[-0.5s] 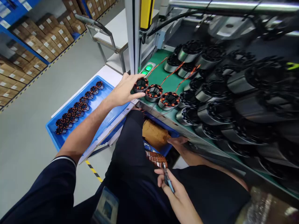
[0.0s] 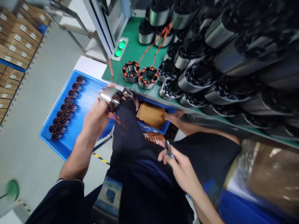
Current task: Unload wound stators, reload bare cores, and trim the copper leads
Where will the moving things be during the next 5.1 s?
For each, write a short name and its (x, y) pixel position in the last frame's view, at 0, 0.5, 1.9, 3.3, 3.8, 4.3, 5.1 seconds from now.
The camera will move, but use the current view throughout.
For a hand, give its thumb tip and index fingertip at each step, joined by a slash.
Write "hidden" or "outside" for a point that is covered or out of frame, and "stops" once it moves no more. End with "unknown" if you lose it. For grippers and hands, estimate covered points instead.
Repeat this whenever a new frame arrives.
blue-handled wire cutters: (169, 149) (199, 142) (176, 157) (159, 125) (180, 149) (181, 158) (165, 128)
copper-wound stator: (111, 98) (160, 148) (147, 133) (141, 124) (153, 143) (149, 141) (152, 123)
left hand: (105, 96)/(112, 87) (169, 168)/(174, 141) (161, 141)/(153, 132) (150, 132)/(148, 125) (156, 133)/(163, 132) (160, 143)/(165, 132) (160, 120)/(153, 118)
right hand: (162, 151)/(154, 145) (167, 136)/(170, 139) (171, 160)/(158, 145) (151, 127)/(149, 127) (161, 154)/(161, 148) (177, 160)/(167, 139) (160, 130)/(160, 131)

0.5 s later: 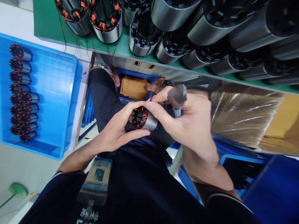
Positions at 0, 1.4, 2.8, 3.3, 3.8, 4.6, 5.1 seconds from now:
blue-handled wire cutters: (177, 103) (155, 125) (138, 96) (159, 115) (161, 124) (147, 98) (157, 111)
copper-wound stator: (144, 118) (129, 108) (124, 101) (137, 116) (133, 115) (136, 97) (134, 107)
left hand: (149, 137)/(152, 109) (136, 113)/(127, 105) (130, 105)/(127, 98) (132, 104)/(141, 102) (138, 114)/(142, 101) (140, 91)/(134, 90) (136, 101)/(138, 95)
right hand: (142, 104)/(147, 108) (151, 129)/(137, 117) (130, 99)/(129, 100) (140, 126)/(141, 119) (157, 126)/(145, 108) (142, 101)/(142, 102) (152, 115)/(143, 95)

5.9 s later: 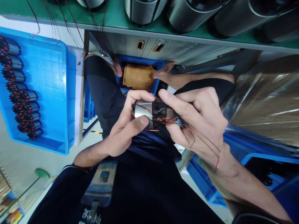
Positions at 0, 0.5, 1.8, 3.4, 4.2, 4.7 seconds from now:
blue-handled wire cutters: (174, 118) (176, 117) (170, 117) (149, 109) (156, 115) (216, 110)
copper-wound stator: (145, 114) (149, 120) (142, 107) (22, 86) stops
copper-wound stator: hidden hidden hidden outside (14, 2) (134, 110)
left hand: (143, 121)/(151, 100) (145, 114)/(155, 110) (145, 107)/(141, 95) (31, 87)/(25, 80) unknown
right hand: (159, 118)/(157, 89) (171, 116)/(153, 95) (163, 115)/(148, 89) (145, 110)/(136, 98) (150, 113)/(145, 111) (145, 110)/(153, 97)

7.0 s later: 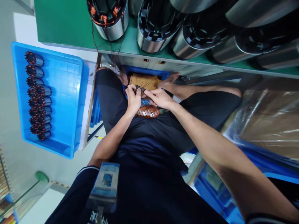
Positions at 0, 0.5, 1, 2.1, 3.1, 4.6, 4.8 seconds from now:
blue-handled wire cutters: (150, 97) (149, 91) (181, 120) (179, 133) (177, 128) (173, 121) (168, 121)
copper-wound stator: (139, 93) (135, 91) (155, 115) (147, 115) (148, 113) (151, 118) (151, 117)
left hand: (137, 89)/(135, 89) (137, 90)/(134, 90) (133, 120)/(152, 99) (156, 124)/(155, 104) (146, 115)/(155, 101) (147, 110)/(155, 106) (150, 100)/(150, 107)
right hand: (140, 91)/(143, 100) (139, 86)/(145, 96) (154, 133)/(161, 123) (171, 128)/(157, 111) (169, 126)/(157, 107) (167, 119)/(152, 98) (164, 120)/(150, 98)

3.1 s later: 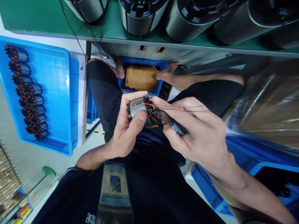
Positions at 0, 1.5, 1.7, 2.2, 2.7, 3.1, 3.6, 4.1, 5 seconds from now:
blue-handled wire cutters: (172, 124) (168, 116) (163, 116) (154, 100) (154, 106) (155, 109) (146, 113) (170, 103) (208, 109)
copper-wound stator: (141, 109) (144, 114) (143, 113) (129, 103) (40, 80) (26, 76) (31, 79) stops
copper-wound stator: (87, 9) (87, 9) (87, 9) (87, 9) (87, 9) (87, 9) outside (127, 115) (143, 114)
left hand: (138, 112)/(147, 95) (138, 107)/(148, 100) (140, 95)/(143, 101) (124, 95)/(126, 92) (49, 84)/(40, 73) (36, 80)/(22, 70) (114, 8)/outside (120, 109)/(131, 100) (146, 127)/(137, 118)
right hand: (165, 121)/(148, 102) (162, 114)/(144, 92) (159, 115)/(142, 92) (149, 102)/(140, 88) (149, 107)/(142, 98) (147, 110)/(146, 104) (138, 114)/(139, 111) (157, 106)/(155, 98) (151, 113)/(150, 119)

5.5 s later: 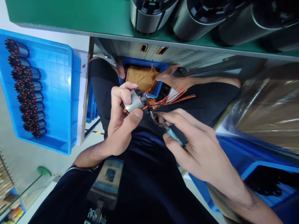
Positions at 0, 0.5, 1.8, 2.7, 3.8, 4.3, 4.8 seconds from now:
blue-handled wire cutters: (166, 128) (170, 128) (142, 84) (164, 118) (169, 117) (169, 121) (168, 123)
copper-wound stator: (144, 109) (140, 107) (130, 83) (140, 107) (139, 110) (146, 119) (149, 121)
right hand: (164, 134)/(152, 122) (164, 133)/(148, 121) (136, 77)/(139, 88) (143, 123)/(140, 115) (163, 120)/(150, 100) (161, 124)/(157, 97) (163, 120)/(149, 100)

